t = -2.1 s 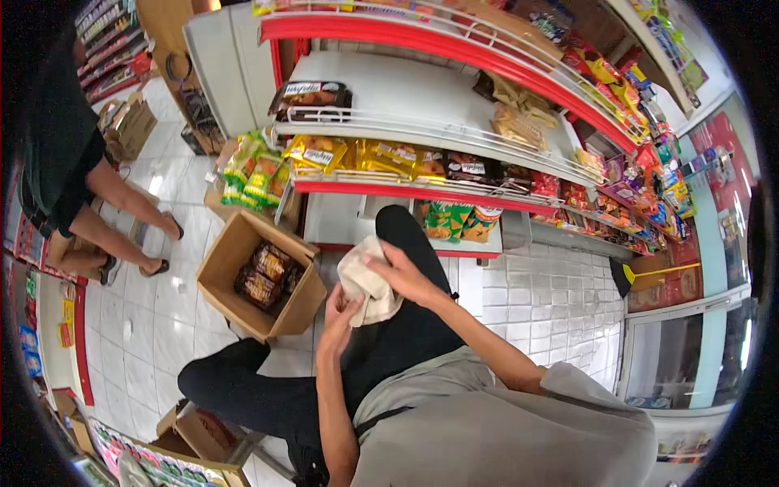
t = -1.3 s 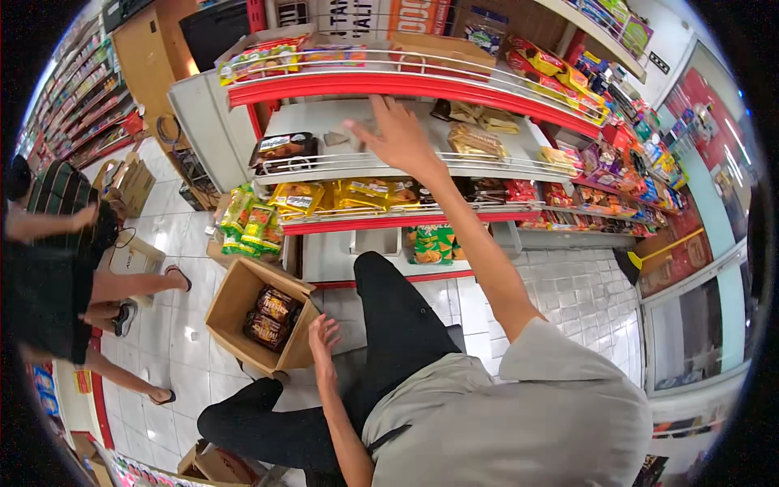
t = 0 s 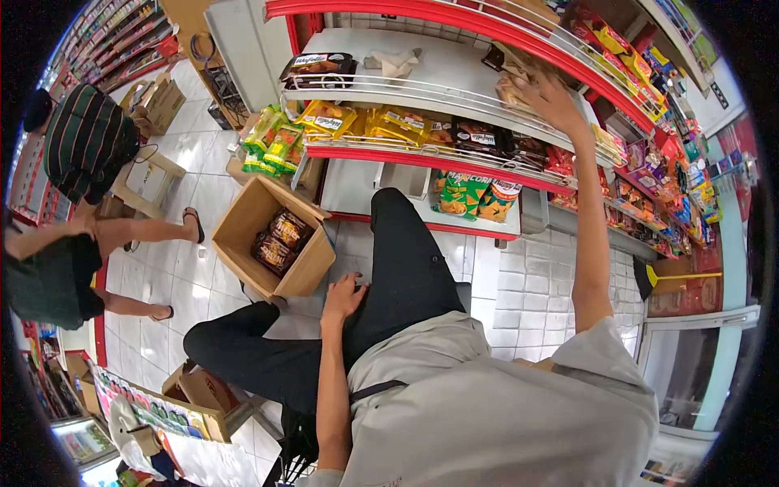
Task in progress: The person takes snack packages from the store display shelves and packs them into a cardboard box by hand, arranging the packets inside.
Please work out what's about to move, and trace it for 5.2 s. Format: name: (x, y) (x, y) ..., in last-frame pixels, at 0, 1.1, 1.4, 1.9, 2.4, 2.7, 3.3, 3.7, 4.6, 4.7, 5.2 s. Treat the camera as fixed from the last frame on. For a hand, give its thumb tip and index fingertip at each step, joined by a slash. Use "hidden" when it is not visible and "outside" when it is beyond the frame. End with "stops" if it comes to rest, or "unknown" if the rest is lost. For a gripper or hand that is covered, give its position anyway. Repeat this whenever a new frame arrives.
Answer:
tan snack packet: (516, 91) (258, 226) (319, 256) (317, 275) (318, 259) hidden hidden hidden (317, 271) stops
brown Twister snack bag: (288, 229) (288, 229) (288, 229) (288, 229) (288, 229) (288, 229) (279, 231) (291, 231) (297, 227) (298, 226) (307, 237)
brown Twister snack bag: (273, 253) (273, 253) (273, 253) (273, 253) (273, 253) (273, 253) (273, 253) (273, 250) (268, 242) stops
left hand: (366, 285)/(359, 276) (353, 271)/(343, 269) (351, 272)/(342, 268) (350, 273)/(340, 269) (350, 270)/(343, 267) (281, 224)/(278, 229) (306, 262)/(303, 264) (300, 264)/(300, 257) (278, 242)/(281, 236) (276, 241)/(278, 233) (289, 262)/(277, 237)
right hand: (521, 90)/(529, 72) (251, 226)/(251, 214) (304, 252)/(307, 250) (324, 260)/(324, 257) (310, 249)/(315, 245) (292, 242)/(299, 238) (276, 226)/(284, 211) (287, 226)/(290, 232) (291, 228)/(293, 234) (292, 228)/(293, 234) (302, 232)/(307, 242)

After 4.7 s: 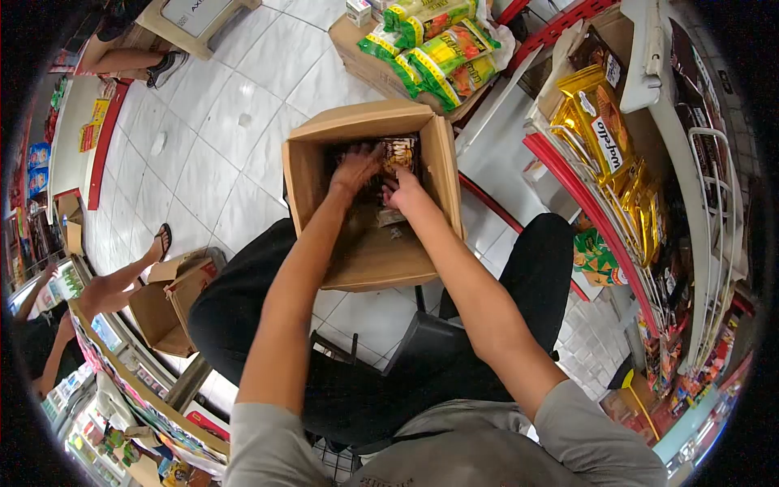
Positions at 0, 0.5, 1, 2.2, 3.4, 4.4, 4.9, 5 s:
open cardboard box: (372, 195) (372, 195) (372, 195) (372, 195) (372, 195) (372, 176) (387, 166) (389, 166)
small dark brown wafer packet: hidden hidden hidden hidden hidden outside (340, 229) (345, 217)
brown Twister snack bag: (399, 156) (398, 162) (403, 152) (398, 136) (394, 150) stops
brown Twister snack bag: (354, 164) (353, 168) (353, 155) (355, 149) (351, 161) stops
left hand: (362, 171)/(370, 159) (367, 207)/(366, 165) (361, 170)/(365, 144) (385, 172)/(367, 129) (495, 337)/(491, 312) (416, 345)/(407, 323) (330, 267)/(309, 252) (327, 262)/(308, 246)
right hand: (394, 164)/(390, 170) (398, 163)/(394, 170) (399, 151)/(394, 153) (396, 117)/(388, 119) (638, 362)/(641, 346) (543, 376)/(587, 346) (366, 219)/(373, 201) (367, 219)/(373, 203)

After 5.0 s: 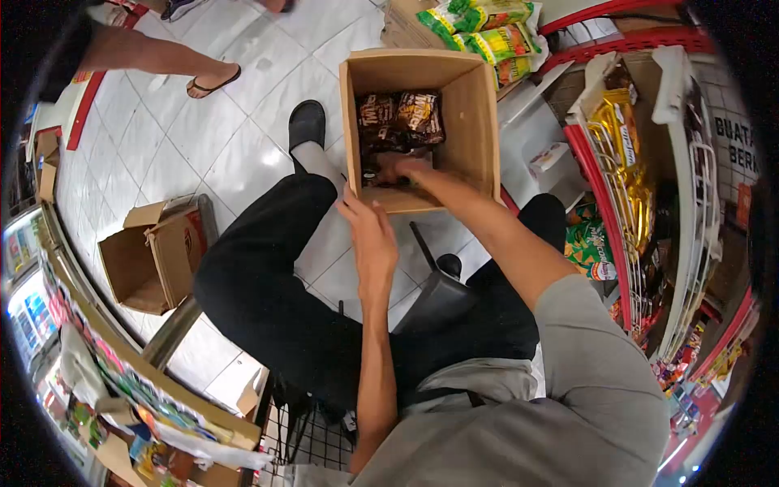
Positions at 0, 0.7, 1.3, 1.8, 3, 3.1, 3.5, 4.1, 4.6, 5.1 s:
tan snack packet: (424, 153) (424, 153) hidden hidden (410, 97) stops
small dark brown wafer packet: (377, 168) (381, 163) (399, 157) (399, 160) (399, 160) (391, 165) (388, 163) (387, 170) stops
left hand: (375, 202)/(354, 184) (386, 201)/(363, 185) (389, 198)/(368, 181) (390, 196)/(369, 179) (391, 199)/(368, 182) (393, 199)/(371, 182) (394, 197)/(370, 181) (393, 198)/(371, 182) (392, 198)/(368, 183) (395, 206)/(375, 189)
right hand: (378, 181)/(384, 167) (381, 170)/(366, 157) (420, 174)/(420, 173) (420, 164)/(424, 157) (418, 135)/(414, 116) (410, 169)/(404, 158) (398, 172)/(393, 162) (397, 165)/(390, 160) (398, 177)/(392, 170) (393, 181)/(391, 174)

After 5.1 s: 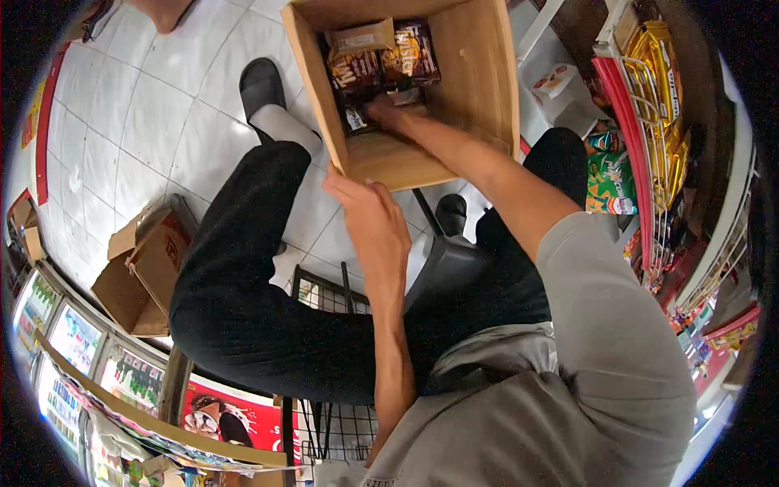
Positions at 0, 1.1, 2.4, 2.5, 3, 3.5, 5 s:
open cardboard box: (405, 79) (399, 115) (404, 112) (405, 115) (405, 116) (402, 111) (439, 116)
small dark brown wafer packet: (359, 117) (355, 131) (370, 132) stops
left hand: (376, 182)/(346, 162) (362, 212)/(335, 184) (372, 209)/(343, 181) (373, 209)/(342, 182) (373, 211)/(338, 185) (375, 208)/(343, 181) (499, 196)/(494, 168)
right hand: (375, 126)/(371, 118) (359, 148)/(358, 139) (396, 120)/(402, 113) (399, 119)/(404, 113) (406, 119)/(408, 118) (401, 120)/(400, 118) (614, 305)/(618, 286)

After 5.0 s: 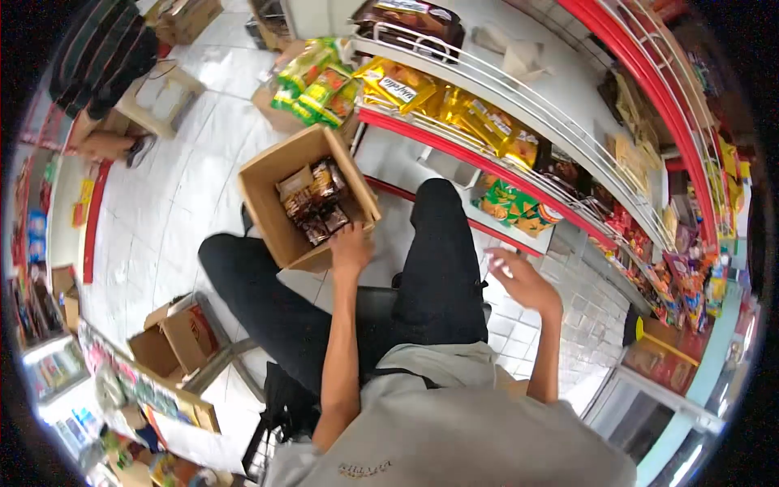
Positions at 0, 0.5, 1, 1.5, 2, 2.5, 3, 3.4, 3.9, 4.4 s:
tan snack packet: (293, 184) (293, 184) (289, 188) (350, 215) hidden hidden hidden hidden hidden hidden
left hand: (370, 235)/(361, 218) (376, 256)/(361, 228) (373, 254)/(360, 227) (373, 250)/(357, 227) (373, 250)/(361, 230) (372, 250)/(358, 224) (375, 252)/(363, 228) (376, 249)/(362, 224) (378, 252)/(365, 227) (375, 245)/(363, 224)
right hand: (498, 268)/(494, 251) (313, 208)/(312, 203) (307, 188)/(297, 181) (344, 213)/(349, 214) (366, 216)/(370, 214) (357, 227)/(358, 228) (360, 222)/(357, 222) (363, 222)/(360, 220) (358, 224)/(357, 220) (329, 203)/(330, 209)

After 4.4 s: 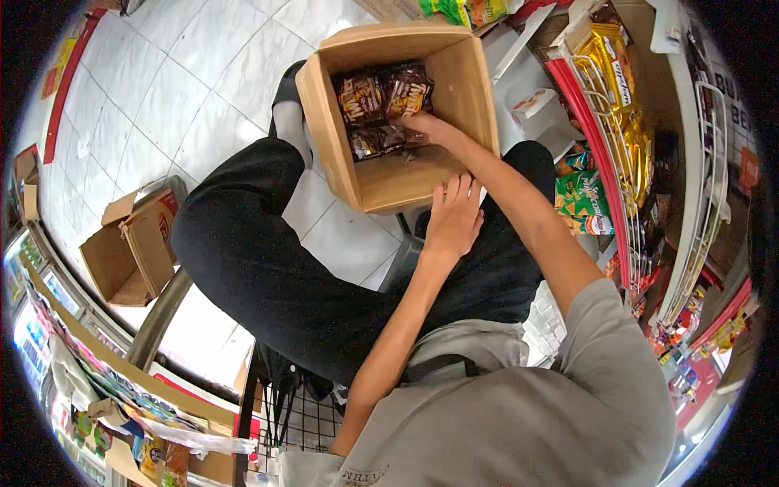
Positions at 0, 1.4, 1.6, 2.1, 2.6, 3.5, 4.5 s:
open cardboard box: (398, 117) (439, 133) (437, 139) (423, 138) (411, 141) (392, 117) (391, 117)
small gold wafer packet: hidden (676, 259) (676, 259) (660, 196) (633, 247) (371, 136) (364, 145)
left hand: (479, 212)/(476, 181) (496, 196)/(486, 161) (493, 198)/(487, 164) (475, 202)/(473, 177) (428, 229)/(415, 195) (450, 240)/(432, 208) (450, 233)/(431, 203)
right hand: (399, 112)/(395, 119) (707, 298)/(717, 293) (709, 323)/(716, 315) (650, 195)/(670, 181) (617, 253)/(654, 232) (385, 141)/(388, 140) (364, 141)/(375, 139)

